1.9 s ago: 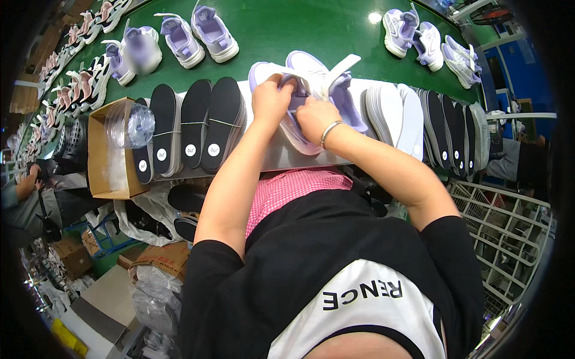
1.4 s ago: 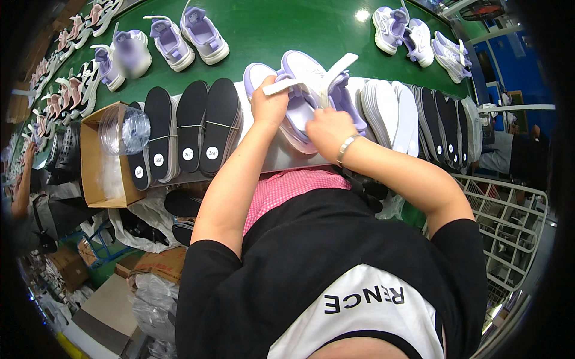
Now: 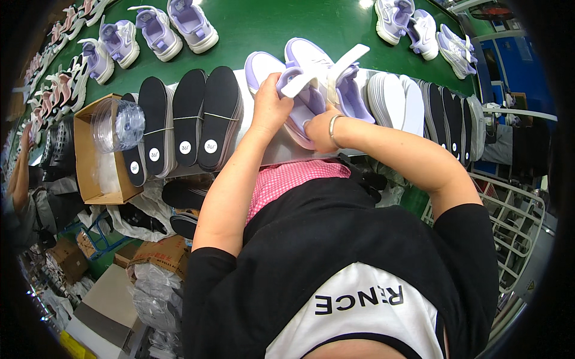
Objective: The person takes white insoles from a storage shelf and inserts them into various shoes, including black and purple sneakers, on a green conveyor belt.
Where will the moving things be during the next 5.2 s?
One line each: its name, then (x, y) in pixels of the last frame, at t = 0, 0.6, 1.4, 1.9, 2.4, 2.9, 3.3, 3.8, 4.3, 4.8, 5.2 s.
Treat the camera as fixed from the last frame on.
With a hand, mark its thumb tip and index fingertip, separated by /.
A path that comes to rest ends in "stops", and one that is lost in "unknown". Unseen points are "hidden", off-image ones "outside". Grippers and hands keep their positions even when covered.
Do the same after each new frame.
white and purple sneaker: (284, 97) (287, 92) (287, 92) (287, 92) (287, 92) (287, 92) (287, 92) (287, 92) (270, 66) (210, 10) (210, 10)
white and purple sneaker: (331, 79) (331, 79) (331, 93) (333, 95) (335, 96) (336, 98) (340, 97) (339, 98) (313, 82) (255, 9) (255, 9)
white insole: hidden (413, 109) (356, 123) (354, 107) (349, 101) (352, 108) (356, 110) hidden hidden hidden hidden
white and purple sneaker: (393, 18) (393, 18) (393, 18) (393, 18) (393, 18) (393, 18) (393, 18) (393, 18) (393, 18) (393, 18) (410, 11)
left hand: (287, 97)/(286, 78) (332, 90)/(327, 56) (344, 76)/(332, 68) (343, 78)/(332, 71) (345, 81)/(335, 72) (346, 79)/(337, 70) (348, 83)/(340, 72) (351, 92)/(339, 72) (305, 78)/(298, 48) (332, 17)/outside (357, 36)/(360, 30)
right hand: (322, 144)/(321, 139) (404, 110)/(416, 110) (354, 117)/(356, 114) (361, 129)/(365, 128) (353, 125)/(353, 124) (362, 133)/(360, 128) (365, 141)/(362, 130) (365, 147)/(359, 142) (342, 103)/(339, 94) (396, 58)/(394, 47) (394, 47)/(395, 43)

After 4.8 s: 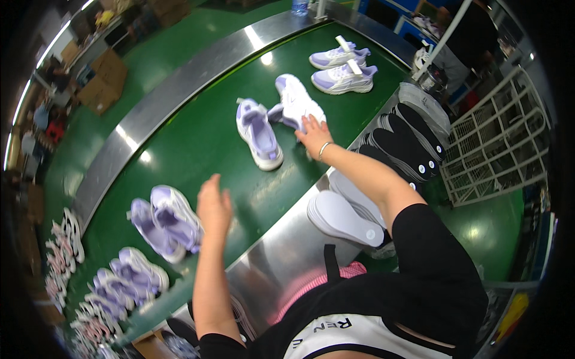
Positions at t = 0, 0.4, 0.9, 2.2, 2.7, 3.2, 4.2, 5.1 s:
white and purple sneaker: (259, 135) (256, 142) (261, 259) hidden hidden hidden (259, 286) (259, 286)
white and purple sneaker: (299, 105) (299, 104) (281, 230) hidden hidden hidden (283, 256) (283, 256)
white insole: hidden hidden hidden (458, 354) (458, 351) (465, 324) (451, 311) (308, 292)
left hand: (224, 194)/(213, 174) (261, 171)/(257, 162) (270, 278)/(266, 268) (410, 296)/(408, 293) (442, 305)/(441, 301) (459, 324)/(454, 322) (446, 314)/(445, 315) (336, 299)/(330, 287)
right hand: (309, 144)/(299, 134) (300, 135)/(298, 127) (288, 247)/(283, 235) (439, 318)/(440, 317) (450, 352)/(450, 354) (453, 343)/(455, 340) (464, 353)/(465, 354) (318, 304)/(324, 280)

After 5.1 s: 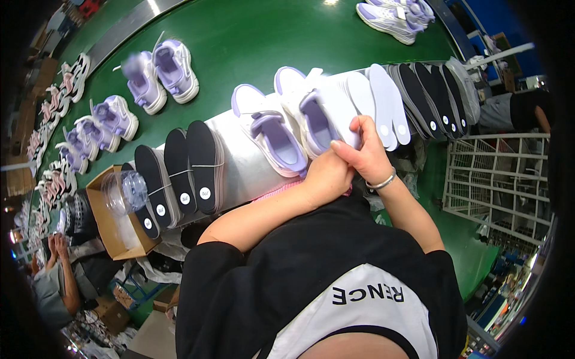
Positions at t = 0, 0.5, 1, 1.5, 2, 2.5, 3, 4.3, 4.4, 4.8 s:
white insole: (340, 115) (295, 149) (292, 148) hidden hidden hidden hidden hidden hidden hidden
white insole: hidden hidden hidden hidden hidden hidden hidden (334, 123) (337, 123) (323, 117)
left hand: (350, 162)/(348, 146) (273, 112)/(266, 111) (268, 113)/(263, 119) (270, 139)/(256, 115) (270, 138)/(260, 115) (269, 137)/(258, 117) (251, 139)/(246, 119) (305, 97)/(295, 91) stops
right hand: (338, 146)/(350, 127) (316, 164)/(316, 161) (310, 160)/(312, 152) (289, 153)/(290, 149) (290, 155)/(290, 149) (307, 172)/(307, 167) (296, 160)/(292, 148) (348, 140)/(350, 126) (355, 146)/(358, 135) (329, 129)/(331, 128)

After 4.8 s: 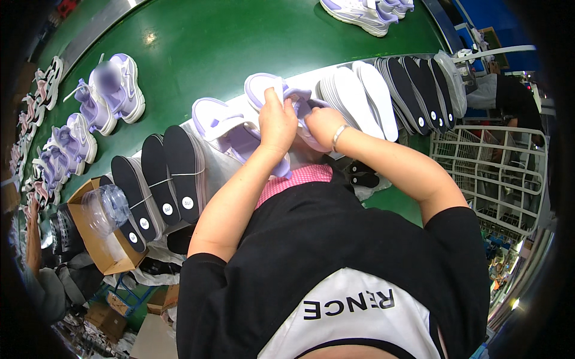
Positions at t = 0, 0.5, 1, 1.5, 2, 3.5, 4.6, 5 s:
white and purple sneaker: (234, 135) (234, 135) (234, 135) (230, 113) hidden hidden hidden hidden
blue checked towel: hidden hidden hidden hidden hidden (467, 328) (429, 355) outside
left hand: (287, 98)/(278, 94) (290, 96)/(281, 92) (292, 95)/(281, 87) (276, 126)/(250, 96) outside (489, 321)/(503, 313) (422, 332)/(415, 330) (478, 343)/(480, 342)
right hand: (312, 128)/(314, 126) (316, 127)/(315, 124) (333, 146)/(331, 140) (287, 168)/(288, 158) (393, 187)/(394, 178) (437, 313)/(441, 303) outside outside

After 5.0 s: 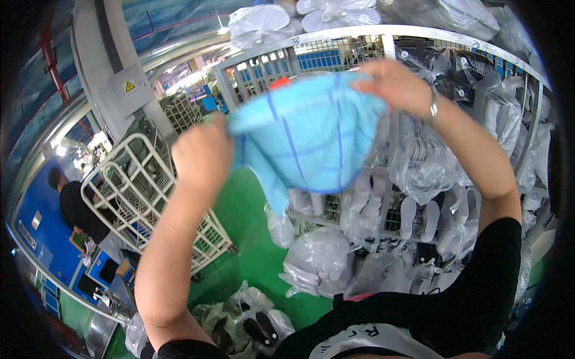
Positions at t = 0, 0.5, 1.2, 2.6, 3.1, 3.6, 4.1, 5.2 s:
blue checked towel: (304, 133) (327, 46) (315, 64) stops
left hand: (220, 135)/(215, 132) outside (329, 168)/(321, 154) unknown
right hand: (355, 86)/(363, 95) outside (334, 93)/(325, 86) outside outside outside outside outside

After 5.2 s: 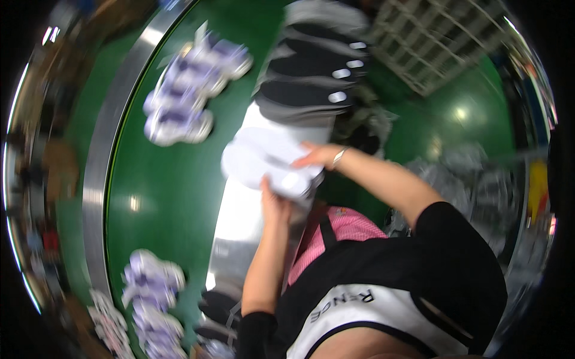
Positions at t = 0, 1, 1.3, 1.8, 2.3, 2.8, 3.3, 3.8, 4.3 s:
stack of white insoles: (265, 171) (511, 272) (499, 308) (493, 305) (493, 305) (493, 305) hidden hidden hidden
stack of white insoles: (280, 148) (506, 314) (489, 322) (481, 328) (481, 328) (481, 328) hidden hidden hidden
stack of white insoles: hidden (476, 290) (476, 290) (470, 289) (463, 288) (456, 287) (440, 261) (241, 232) (261, 191)
stack of white insoles: hidden (463, 302) (463, 302) (463, 302) (452, 301) (441, 299) (443, 240) (278, 177) (281, 148)
left hand: (265, 177)/(273, 174) (518, 283)/(516, 278) (512, 313)/(508, 317) (463, 296)/(470, 291) (446, 264)/(443, 259) (439, 289)/(434, 290) (424, 265)/(418, 243) (268, 218)/(256, 216) (294, 186)/(294, 196)
right hand: (293, 164)/(294, 148) (501, 328)/(504, 320) (500, 328)/(500, 324) (445, 302)/(443, 300) (438, 291)/(435, 292) (421, 309)/(419, 303) (439, 261)/(435, 248) (308, 172)/(300, 160) (317, 138)/(316, 128)

